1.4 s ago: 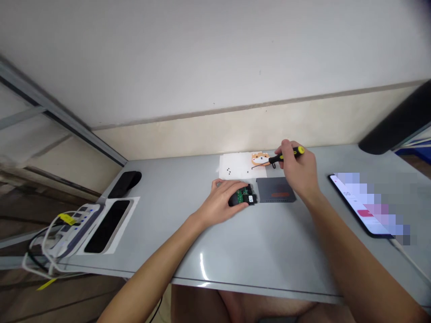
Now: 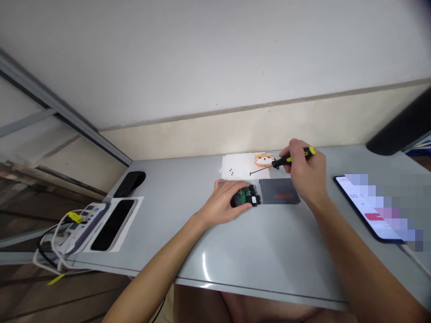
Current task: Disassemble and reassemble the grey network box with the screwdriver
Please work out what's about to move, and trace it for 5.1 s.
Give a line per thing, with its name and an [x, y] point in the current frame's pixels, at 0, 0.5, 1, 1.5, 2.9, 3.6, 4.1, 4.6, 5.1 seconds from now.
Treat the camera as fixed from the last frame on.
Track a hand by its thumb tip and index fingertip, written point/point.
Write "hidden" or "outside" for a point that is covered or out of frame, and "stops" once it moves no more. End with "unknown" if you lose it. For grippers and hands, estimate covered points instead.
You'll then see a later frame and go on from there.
black and yellow screwdriver: [283, 161] [268, 170] [262, 177] [263, 177] [261, 174] [260, 174] [255, 171] [260, 172] [263, 171]
small black screw: [250, 174] [242, 183] hidden hidden hidden hidden hidden hidden hidden
left hand: [251, 203]/[251, 189] [240, 186]/[241, 188] [241, 190]/[243, 192] [252, 205]/[251, 187] [251, 204]/[252, 189] [251, 205]/[251, 193] [250, 205]/[247, 199] stops
right hand: [287, 136]/[282, 159] [267, 147]/[267, 167] [255, 162]/[262, 177] [256, 163]/[270, 178] [253, 161]/[261, 174] [246, 162]/[254, 172] [262, 146]/[251, 158] [264, 147]/[253, 155] [273, 142]/[261, 160]

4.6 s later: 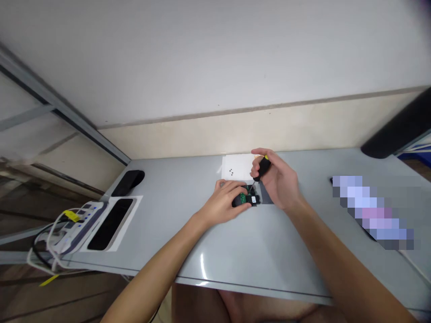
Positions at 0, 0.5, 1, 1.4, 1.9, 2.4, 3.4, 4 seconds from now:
right hand: [265, 148]/[254, 155] [273, 143]/[262, 161] [266, 147]/[268, 164] [259, 153]/[266, 163] [267, 145]/[262, 157] [277, 140]/[262, 153] [258, 152]/[263, 164] [268, 146]/[260, 160]

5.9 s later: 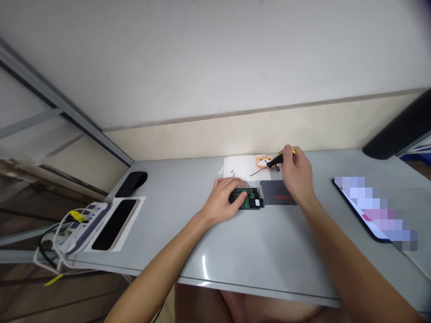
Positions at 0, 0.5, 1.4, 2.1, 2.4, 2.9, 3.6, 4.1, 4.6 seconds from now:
black and yellow screwdriver: [274, 161] [266, 166] [267, 166] [260, 168] [255, 173] [252, 174] [239, 172] stops
small black screw: [251, 176] [241, 182] [242, 183] [237, 185] [236, 190] [234, 189] hidden hidden hidden
left hand: [243, 192]/[245, 191] [239, 185]/[240, 187] [241, 184]/[242, 189] [235, 180]/[237, 182] [230, 179]/[234, 187] [233, 183]/[232, 194] stops
right hand: [284, 143]/[281, 160] [281, 140]/[274, 160] [282, 140]/[275, 160] [270, 147]/[265, 163] [259, 156]/[257, 167] [253, 159]/[254, 170] [233, 153]/[233, 165] [236, 156]/[239, 170] [237, 156]/[241, 169]

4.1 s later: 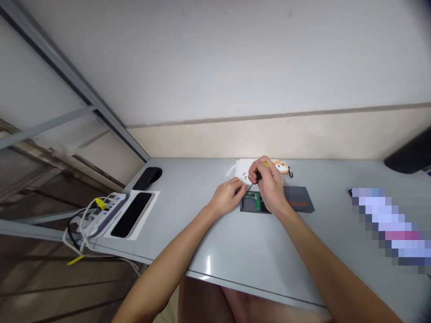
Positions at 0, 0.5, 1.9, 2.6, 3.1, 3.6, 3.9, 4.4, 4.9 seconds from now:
right hand: [253, 159]/[254, 173] [254, 159]/[256, 172] [255, 156]/[256, 172] [257, 159]/[259, 173] [260, 157]/[244, 168] [264, 154]/[255, 161] [257, 159]/[261, 166] [252, 160]/[255, 167] [261, 154]/[262, 163]

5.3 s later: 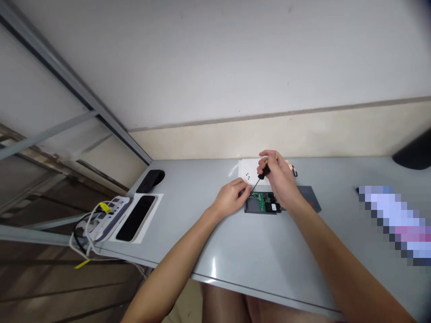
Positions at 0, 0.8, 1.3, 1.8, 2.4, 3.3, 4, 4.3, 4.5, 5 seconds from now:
black and yellow screwdriver: [263, 174] [261, 176] [264, 176] [270, 179] [266, 177] [270, 178] [304, 175] [306, 190] [318, 191] [284, 196]
grey network box cover with red lettering: [305, 197] [305, 197] [305, 197] [305, 197] [305, 197] [305, 197] [305, 197] [298, 198] [299, 196] [275, 201]
left hand: [250, 187]/[247, 198] [250, 187]/[248, 198] [250, 187]/[248, 197] [250, 187]/[249, 196] [250, 187]/[248, 197] [250, 187]/[249, 196] [257, 217]/[260, 190] [251, 215]/[262, 191] [253, 214]/[263, 190] [258, 215]/[261, 185]
right hand: [270, 149]/[261, 158] [265, 152]/[257, 162] [269, 154]/[265, 164] [267, 155]/[274, 168] [264, 158]/[268, 164] [273, 153]/[275, 166] [291, 187]/[278, 174] [304, 209]/[289, 189] [301, 202]/[291, 190] [282, 213]/[271, 200]

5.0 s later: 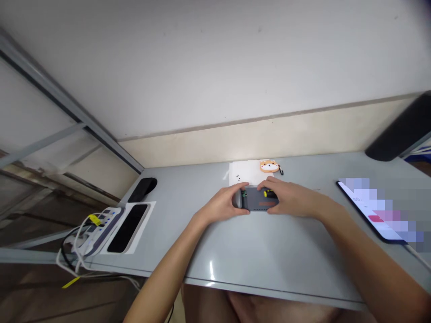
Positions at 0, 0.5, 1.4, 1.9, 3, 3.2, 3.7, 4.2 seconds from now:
black and yellow screwdriver: [271, 194] [281, 171] [264, 170] [261, 171] [270, 177] [269, 177] [271, 171] [263, 174]
grey network box base with green circuit board: [248, 199] [254, 205] [254, 194] stops
grey network box cover with red lettering: [263, 199] [258, 200] [256, 188] stops
left hand: [249, 213]/[250, 185] [250, 215]/[252, 191] [248, 193]/[250, 191] [250, 199]/[247, 189] [248, 195]/[245, 188] [247, 195]/[242, 193] stops
right hand: [270, 210]/[259, 198] [266, 169]/[264, 175] [264, 163]/[262, 167] [262, 165]/[260, 171] [276, 163]/[275, 172] [275, 163]/[274, 173] [280, 160]/[277, 167] [265, 165]/[264, 172]

